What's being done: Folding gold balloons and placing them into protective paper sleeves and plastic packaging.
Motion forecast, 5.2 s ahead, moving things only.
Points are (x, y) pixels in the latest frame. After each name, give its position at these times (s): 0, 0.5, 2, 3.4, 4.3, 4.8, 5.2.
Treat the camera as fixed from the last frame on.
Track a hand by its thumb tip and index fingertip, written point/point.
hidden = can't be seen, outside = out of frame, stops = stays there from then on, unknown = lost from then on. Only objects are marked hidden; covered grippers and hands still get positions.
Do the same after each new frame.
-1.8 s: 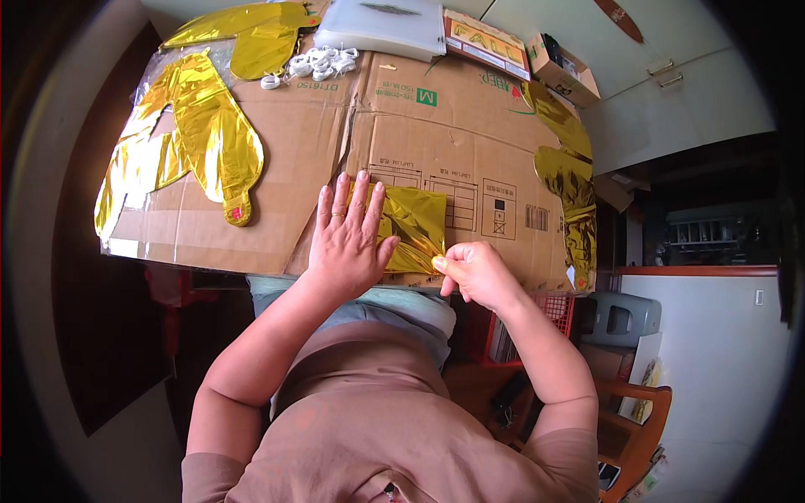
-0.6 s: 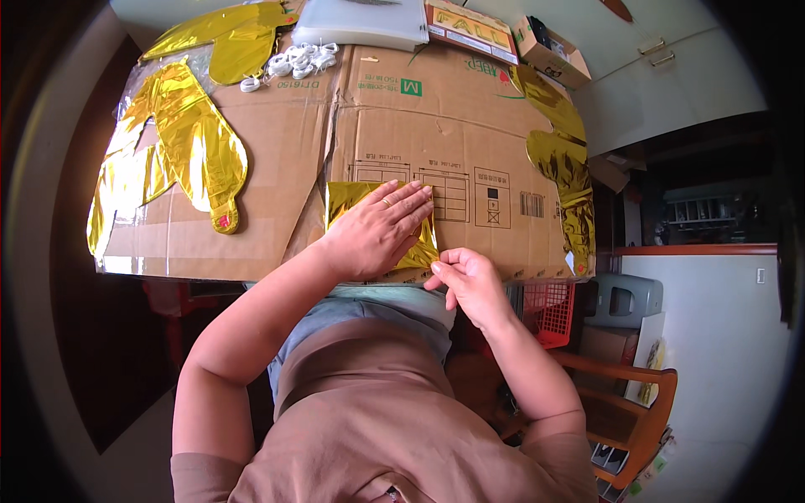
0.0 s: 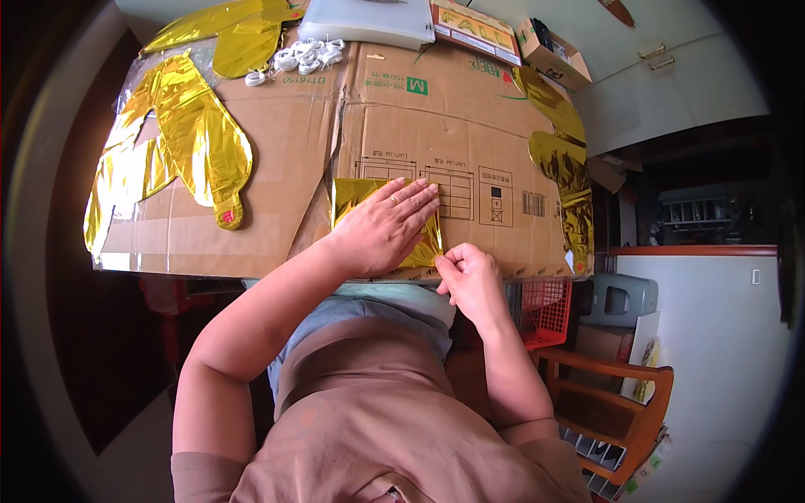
folded gold foil balloon: (386, 221) (394, 224) (408, 227) (409, 202) stops
FALL printed card with grey back: (475, 30) (475, 30) (475, 30) (483, 25) (487, 4) (306, 118) (232, 277)
FALL printed card with grey back: hidden hidden hidden hidden (480, 15) (318, 122) (249, 261)
right hand: (439, 256)/(442, 265) (425, 232)/(437, 193) (428, 245)/(442, 184) (477, 55)/(484, 37) (522, 40)/(524, 36) (397, 107)/(393, 105) (279, 255)/(282, 261)

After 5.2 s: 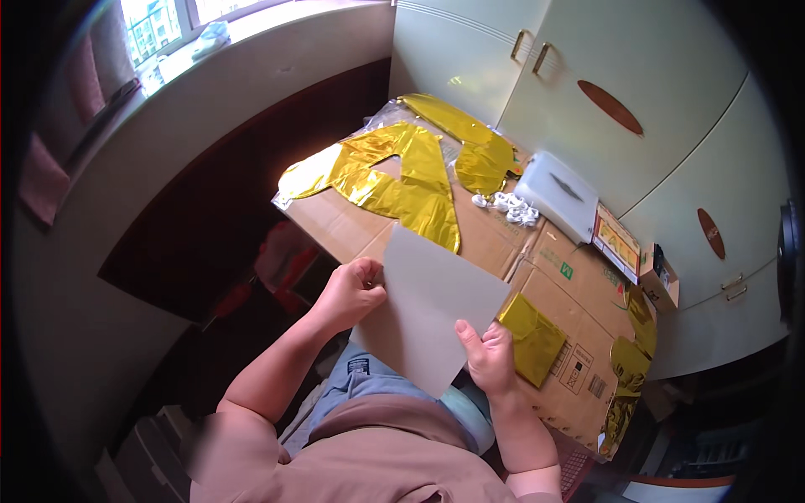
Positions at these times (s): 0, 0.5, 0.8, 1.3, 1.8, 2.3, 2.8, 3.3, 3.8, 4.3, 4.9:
FALL printed card with grey back: (428, 308) (384, 288) (386, 281) (434, 290) (444, 288) (427, 294) (423, 293) (416, 292) (403, 292) (399, 296) (396, 290)
FALL printed card with grey back: (428, 308) (396, 290) (400, 287) (443, 299) (451, 296) (438, 304) (437, 303) (432, 302) (419, 302) stops
left hand: (377, 290)/(388, 275) (332, 264)/(336, 261) (338, 252)/(337, 255) (389, 262)/(393, 265) (377, 263)/(382, 265) (377, 280)/(379, 285) (374, 284)/(377, 289) (357, 283)/(356, 285) (355, 282)/(355, 284) (359, 281)/(360, 285) (358, 275)/(361, 279)
right hand: (460, 319)/(455, 323) (430, 287)/(427, 291) (435, 285)/(431, 284) (481, 306)/(479, 317) (490, 305)/(490, 322) (476, 310)/(478, 324) (475, 317)/(474, 323) (467, 316)/(466, 326) (453, 312)/(459, 332) (451, 313)/(451, 319) (447, 311)/(451, 326)

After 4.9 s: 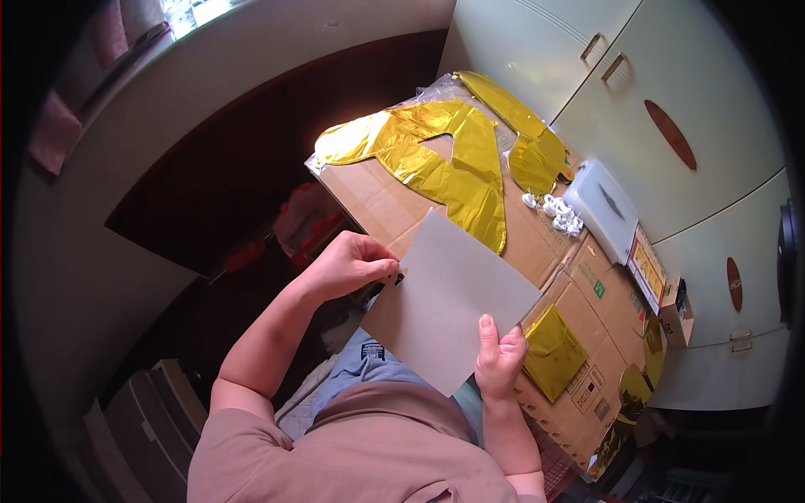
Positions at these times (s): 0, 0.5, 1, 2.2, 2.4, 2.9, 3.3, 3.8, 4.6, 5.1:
FALL printed card with grey back: (449, 302) (444, 304) (447, 314) (453, 316) (480, 305) (539, 285) (569, 317) (574, 324) (581, 315) (625, 318)
FALL printed card with grey back: (449, 302) (444, 304) (448, 314) (456, 317) (488, 303) (557, 331) (667, 356) (670, 315) (646, 272) (646, 272)
left hand: (393, 264)/(395, 266) (364, 251)/(363, 243) (407, 250)/(408, 252) (322, 246)/(325, 214) (331, 235)/(315, 248) (483, 266)/(498, 277) (526, 263)/(525, 270) (553, 265)/(549, 271) (564, 264)/(560, 270) (603, 264)/(589, 264)
right hand: (484, 317)/(485, 334) (481, 317)/(479, 328) (486, 326)/(485, 336) (491, 331)/(488, 342) (524, 325)/(519, 325) (579, 366)/(563, 364) (657, 377)/(655, 372) (668, 333)/(664, 328) (657, 314)/(632, 320) (615, 351)/(618, 340)

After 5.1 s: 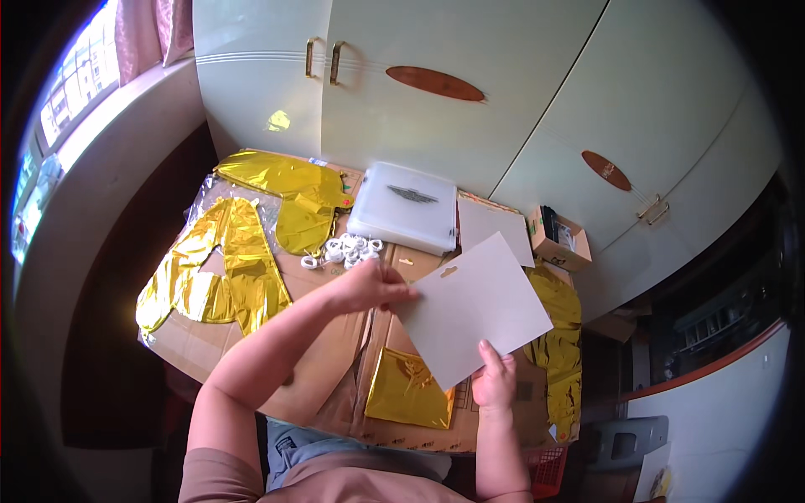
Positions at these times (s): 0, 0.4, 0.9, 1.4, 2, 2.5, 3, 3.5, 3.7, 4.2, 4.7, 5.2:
FALL printed card with grey back: (473, 308) (480, 328) (473, 333) (472, 336) (460, 316) (464, 379) (466, 409) (465, 405) (464, 406) (478, 403) (484, 380) (485, 380)
clear plastic bag: hidden (407, 206) (402, 205) (405, 204) (437, 232) (467, 303) (471, 348) (463, 370) (461, 369) (474, 342) (485, 330) (491, 317)
left hand: (410, 276)/(401, 282) (393, 218)/(392, 203) (394, 216)/(389, 205) (395, 202)/(390, 198) (440, 225)/(442, 210) (431, 313)/(454, 294) (448, 358)/(461, 344) (430, 360)/(437, 353) (432, 360)/(430, 353) (439, 355)/(434, 346) (451, 341)/(452, 332) (466, 346)/(469, 339)
right hand: (484, 344)/(483, 330) (509, 343)/(502, 331) (503, 349)/(494, 339) (502, 354)/(493, 344) (492, 326)/(483, 318) (495, 394)/(485, 382) (494, 422)/(485, 414) (487, 423)/(478, 421) (480, 429)/(470, 429) (484, 430)/(476, 429) (481, 405)/(467, 402) (481, 407)/(467, 406)

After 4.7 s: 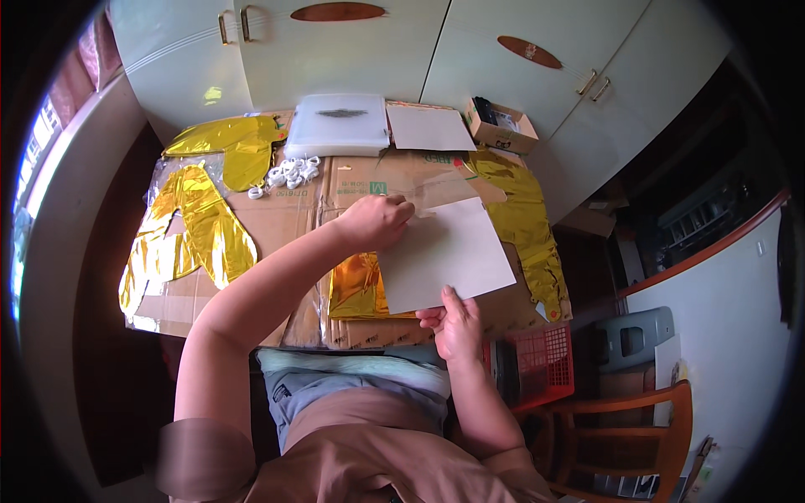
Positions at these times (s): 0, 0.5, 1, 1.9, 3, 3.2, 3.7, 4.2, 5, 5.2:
folded gold foil balloon: (358, 285) (358, 285) (358, 285) (358, 285) (358, 285) (358, 285) (358, 285) (363, 297) (354, 358) (363, 359)
FALL printed card with grey back: (445, 257) (447, 257) (434, 255) (422, 242) (413, 246) stops
clear plastic bag: (434, 207) (436, 193) (424, 191) (416, 209) hidden hidden hidden hidden hidden hidden
small white ribbon coil: (255, 192) (255, 192) (255, 192) (255, 192) (280, 203) (374, 224) (415, 247) stops
left hand: (403, 225)/(402, 217) (419, 226)/(420, 219) (417, 220)/(420, 212) (406, 225)/(407, 222) (280, 206)/(274, 207) (361, 229)/(362, 225) (365, 262)/(366, 237) (346, 315)/(347, 288) (336, 362)/(345, 357) (341, 364)/(351, 357)
right hand: (449, 284)/(435, 285) (451, 286)/(437, 290) (441, 285)/(428, 288) (435, 262)/(416, 274) (428, 273)/(421, 274) (459, 275)/(452, 274) (459, 290)/(452, 287) (403, 313)/(409, 296) (409, 356)/(413, 344) (417, 353)/(405, 356)

